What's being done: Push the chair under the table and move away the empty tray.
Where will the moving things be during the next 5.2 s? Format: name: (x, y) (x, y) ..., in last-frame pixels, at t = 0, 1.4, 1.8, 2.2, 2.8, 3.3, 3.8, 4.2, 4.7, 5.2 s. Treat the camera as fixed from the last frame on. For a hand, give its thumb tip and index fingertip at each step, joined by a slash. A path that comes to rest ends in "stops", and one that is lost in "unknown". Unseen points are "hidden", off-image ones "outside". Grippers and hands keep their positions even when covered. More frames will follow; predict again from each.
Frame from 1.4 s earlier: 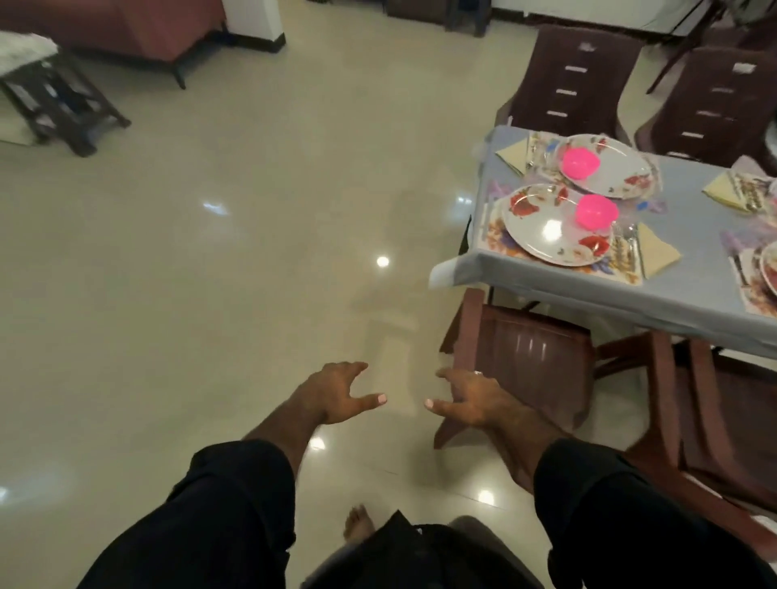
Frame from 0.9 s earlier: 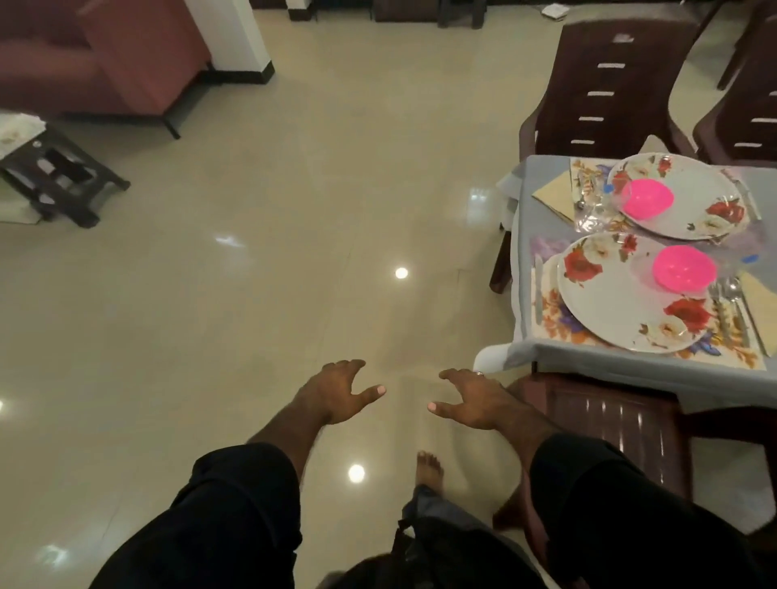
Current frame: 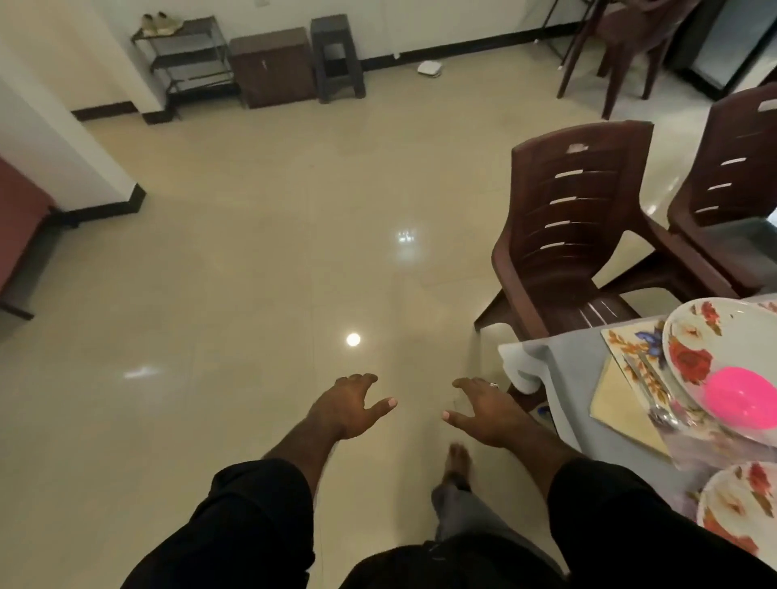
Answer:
gray rectangular plastic tray: (748, 249) (748, 249) (748, 249) (748, 249) (748, 249) (748, 249) (748, 249) (748, 249) (748, 249) (773, 269)
left hand: (393, 399)/(374, 378) (478, 88)/(472, 92) (542, 57)/(537, 63) (618, 42)/(617, 51) (754, 37)/(752, 46) outside outside outside outside outside
right hand: (444, 414)/(456, 385) (494, 108)/(507, 109) (557, 83)/(573, 86) (621, 66)/(640, 71) (762, 64)/outside outside outside outside outside (747, 236)/(714, 225)

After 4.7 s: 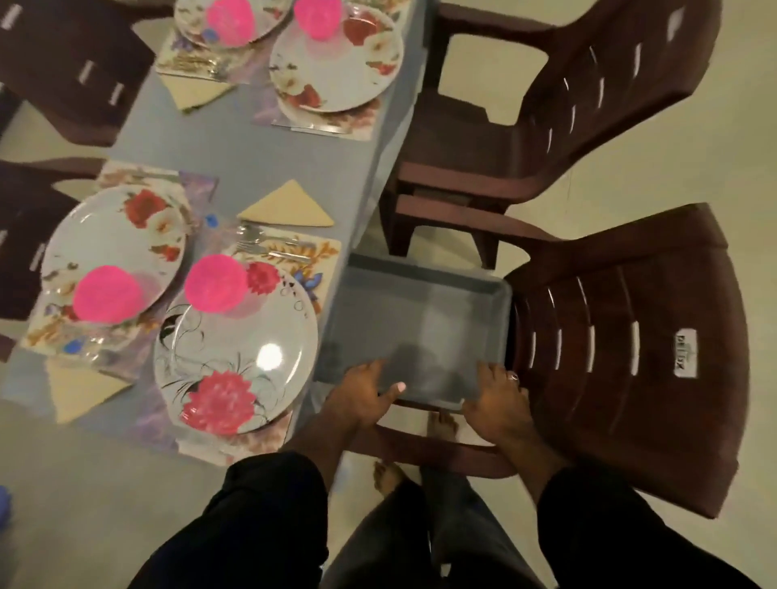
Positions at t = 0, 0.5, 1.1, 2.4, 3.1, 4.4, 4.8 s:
gray rectangular plastic tray: (415, 332) (414, 326) (433, 336) (500, 331) outside outside outside
left hand: (404, 382)/(386, 360) (366, 336)/(337, 319) (383, 327)/(345, 315) (337, 309)/(298, 310) outside outside outside
right hand: (463, 403)/(478, 365) (467, 352)/(502, 335) (518, 337)/(524, 345) (707, 342)/(713, 332) (352, 492)/(368, 451) outside outside

